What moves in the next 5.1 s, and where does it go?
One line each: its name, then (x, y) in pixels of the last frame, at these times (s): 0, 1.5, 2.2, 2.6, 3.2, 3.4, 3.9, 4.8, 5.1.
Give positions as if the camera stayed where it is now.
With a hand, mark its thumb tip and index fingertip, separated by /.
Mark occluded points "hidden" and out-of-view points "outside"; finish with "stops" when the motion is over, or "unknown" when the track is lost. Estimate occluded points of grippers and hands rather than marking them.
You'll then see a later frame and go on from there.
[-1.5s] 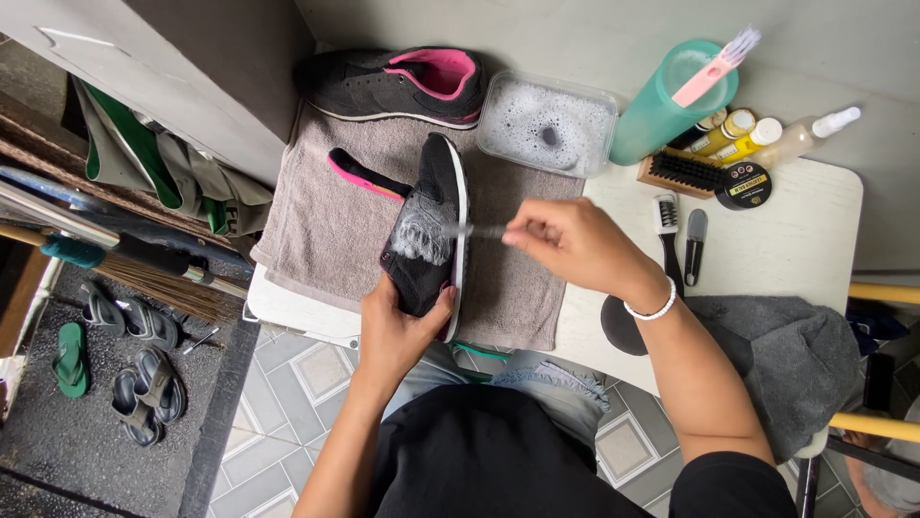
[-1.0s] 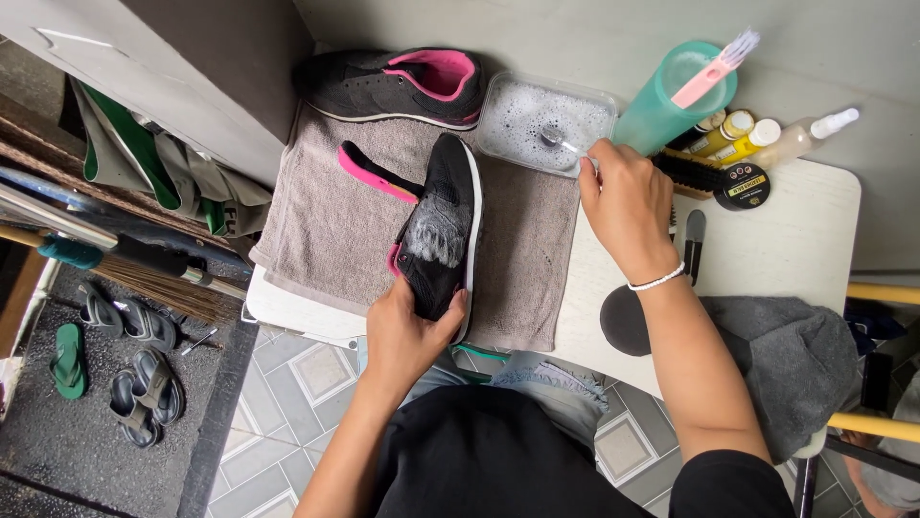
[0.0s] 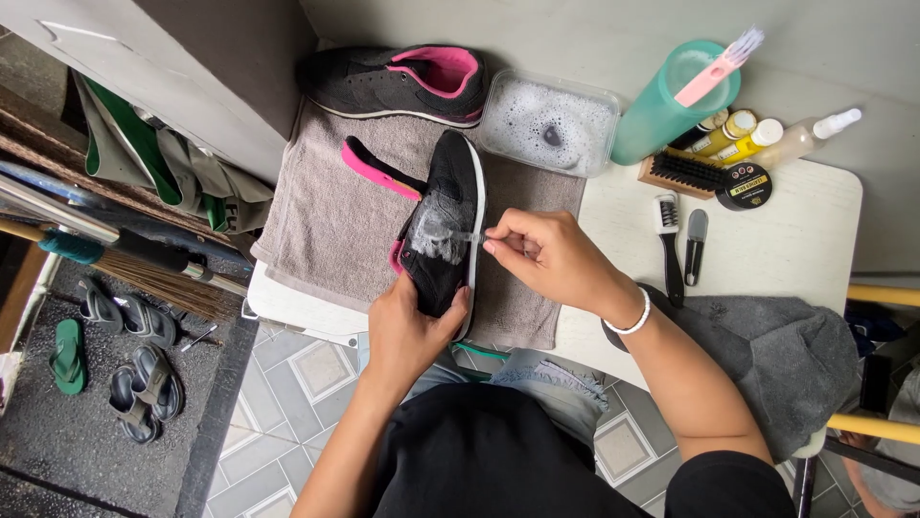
clear toothbrush: (482, 237) (487, 233) (593, 147) (564, 169) (491, 226) (487, 219) (480, 236) (486, 228) (480, 237)
right hand: (497, 244)/(493, 246) (503, 238)/(500, 240) (601, 160)/(609, 160) (571, 177)/(570, 171) (506, 234)/(502, 232) (507, 226)/(503, 225) (494, 241)/(491, 246) (499, 234)/(494, 236) (497, 241)/(494, 245)

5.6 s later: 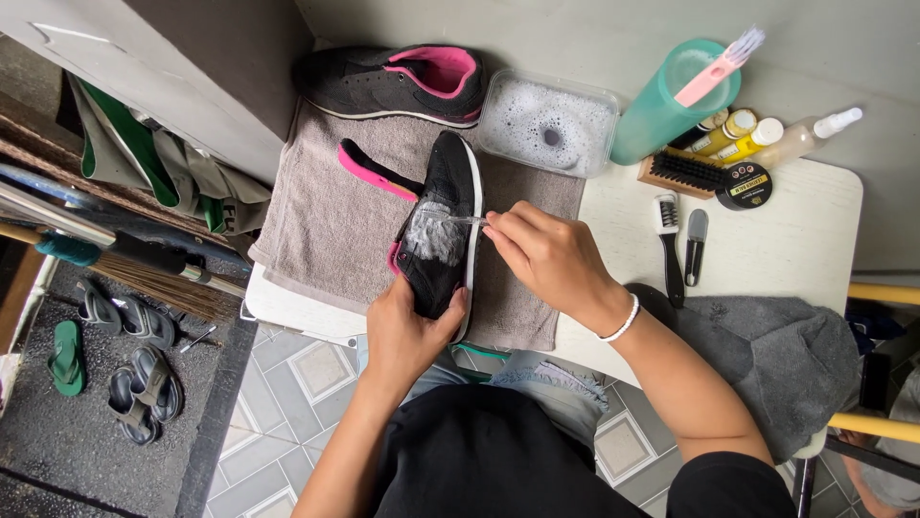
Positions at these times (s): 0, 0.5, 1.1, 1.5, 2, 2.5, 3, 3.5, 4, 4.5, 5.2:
clear toothbrush: (479, 220) (479, 229) (469, 250) (476, 239) (475, 241) (477, 246) (565, 165) (574, 153) (476, 227) (475, 242) (483, 245)
left hand: (462, 296)/(425, 295) (465, 295)/(428, 293) (467, 293)/(429, 292) (458, 295)/(422, 295) (454, 292)/(420, 295) (443, 287)/(417, 289) (452, 293)/(418, 291) (465, 294)/(430, 294) (458, 295)/(423, 293) (451, 291)/(420, 292) (446, 288)/(416, 290)
right hand: (491, 228)/(492, 234) (494, 237)/(493, 240) (489, 254)/(486, 258) (491, 242)/(492, 247) (493, 248)/(490, 249) (495, 253)/(493, 257) (571, 172)/(578, 168) (587, 165)/(590, 168) (491, 234)/(487, 234) (492, 247)/(491, 253) (498, 247)/(498, 251)

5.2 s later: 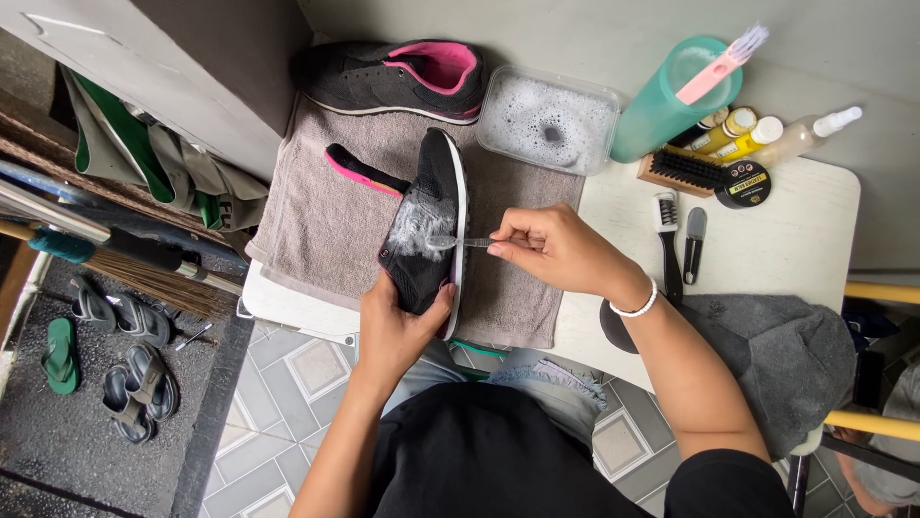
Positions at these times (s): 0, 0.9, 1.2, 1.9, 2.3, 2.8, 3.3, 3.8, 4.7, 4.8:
black and pink sneaker: (427, 226) (448, 226) (441, 226) (440, 226) (438, 224) (438, 226) (437, 226) (444, 225) stops
clear toothbrush: (483, 243) (478, 235) (576, 149) (551, 168) (469, 242) (476, 223) (481, 225) (481, 236) (481, 215) (481, 214)
left hand: (446, 287)/(415, 288) (471, 292)/(432, 291) (464, 294)/(425, 291) (461, 293)/(423, 291) (460, 292)/(423, 292) (456, 294)/(422, 294) (458, 291)/(422, 292) (468, 292)/(429, 289) stops
right hand: (498, 246)/(498, 250) (497, 242)/(492, 244) (580, 162)/(586, 161) (565, 179)/(563, 176) (488, 240)/(486, 238) (490, 226)/(498, 239) (497, 232)/(495, 230) (498, 244)/(497, 246) (503, 224)/(492, 219) (504, 226)/(493, 220)

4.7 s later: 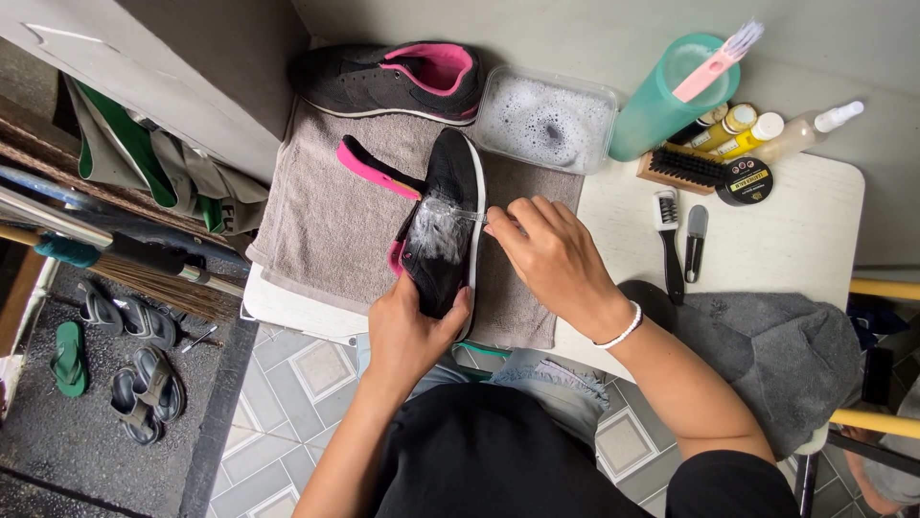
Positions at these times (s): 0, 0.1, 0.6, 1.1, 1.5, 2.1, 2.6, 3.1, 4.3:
clear toothbrush: (477, 216) (477, 215) (479, 219) (474, 231) (481, 213) (466, 250) (475, 222) (478, 236) (473, 251)
left hand: (467, 293)/(428, 291) (467, 294)/(429, 292) (467, 293)/(428, 291) (468, 293)/(428, 291) (470, 295)/(431, 293) (468, 292)/(427, 292) (446, 289)/(417, 291) stops
right hand: (499, 225)/(488, 220) (500, 227)/(489, 221) (497, 228)/(492, 225) (489, 233)/(479, 231) (499, 220)/(488, 217) (484, 250)/(473, 251) (488, 229)/(483, 230) (496, 240)/(491, 246) (493, 254)/(486, 260)

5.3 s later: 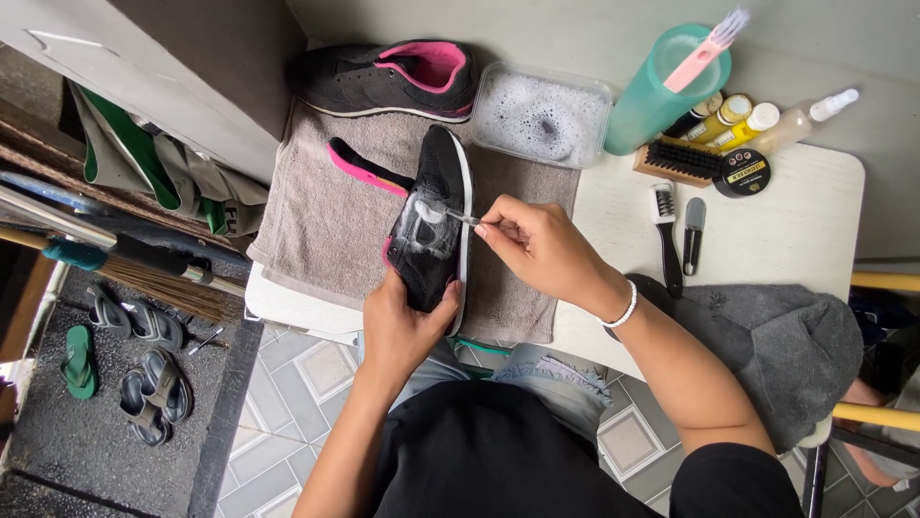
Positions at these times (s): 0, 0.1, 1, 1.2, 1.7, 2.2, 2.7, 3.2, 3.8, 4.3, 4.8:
black and pink sneaker: (431, 224) (433, 223) (450, 224) (450, 224) (444, 224) stops
clear toothbrush: (469, 220) (462, 236) (479, 215) (474, 233) (477, 238) (574, 165) (600, 203) (600, 198) (607, 176) (632, 181) (585, 164)
left hand: (455, 286)/(416, 288) (457, 288)/(418, 290) (475, 288)/(437, 288) (475, 290)/(436, 288) (469, 291)/(429, 287) (464, 288)/(429, 283) stops
right hand: (487, 228)/(486, 235) (483, 244)/(483, 253) (497, 222)/(496, 233) (496, 239)/(495, 251) (494, 239)/(488, 254) (587, 185)/(588, 177) (610, 221)/(611, 216) (611, 216)/(602, 216) (617, 199)/(619, 184) (643, 205)/(640, 188) (606, 182)/(598, 172)

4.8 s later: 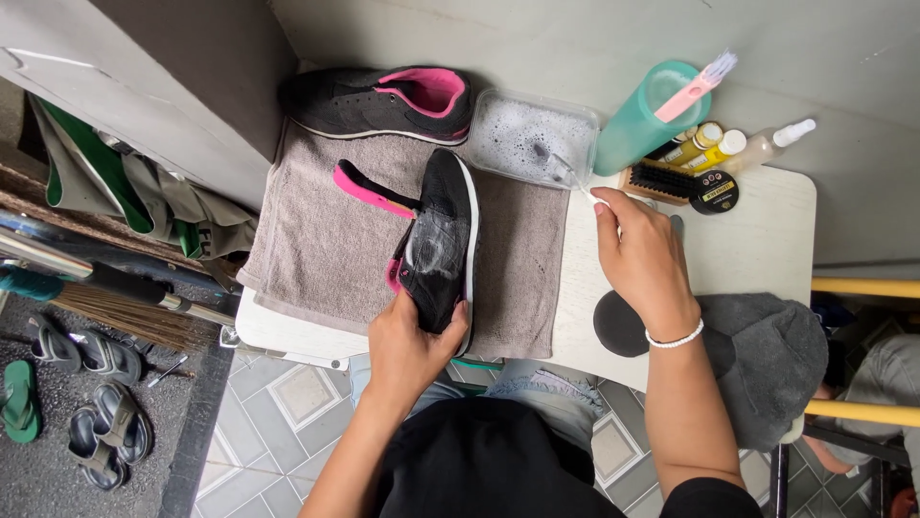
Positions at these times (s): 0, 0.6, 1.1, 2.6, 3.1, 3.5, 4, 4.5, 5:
black and pink sneaker: (438, 243) (440, 254) (444, 261) (437, 248) (438, 248) (442, 249) (445, 249) (443, 251) (432, 248)
clear toothbrush: (581, 186) (578, 179) (558, 207) (467, 268) (468, 261) (470, 256) (476, 254) (482, 236) (474, 253)
left hand: (460, 307)/(426, 302) (460, 310)/(426, 313) (459, 316)/(428, 322) (462, 305)/(428, 320) (462, 305)/(428, 319) (467, 305)/(434, 318) (467, 306)/(434, 317) (467, 307)/(434, 318) (458, 304)/(423, 316)
right hand: (602, 202)/(592, 193) (595, 194)/(590, 185) (577, 223)/(564, 209) (489, 268)/(474, 268) (494, 263)/(477, 261) (492, 261)/(476, 256) (494, 258)/(481, 254) (498, 246)/(487, 241) (493, 261)/(479, 257)

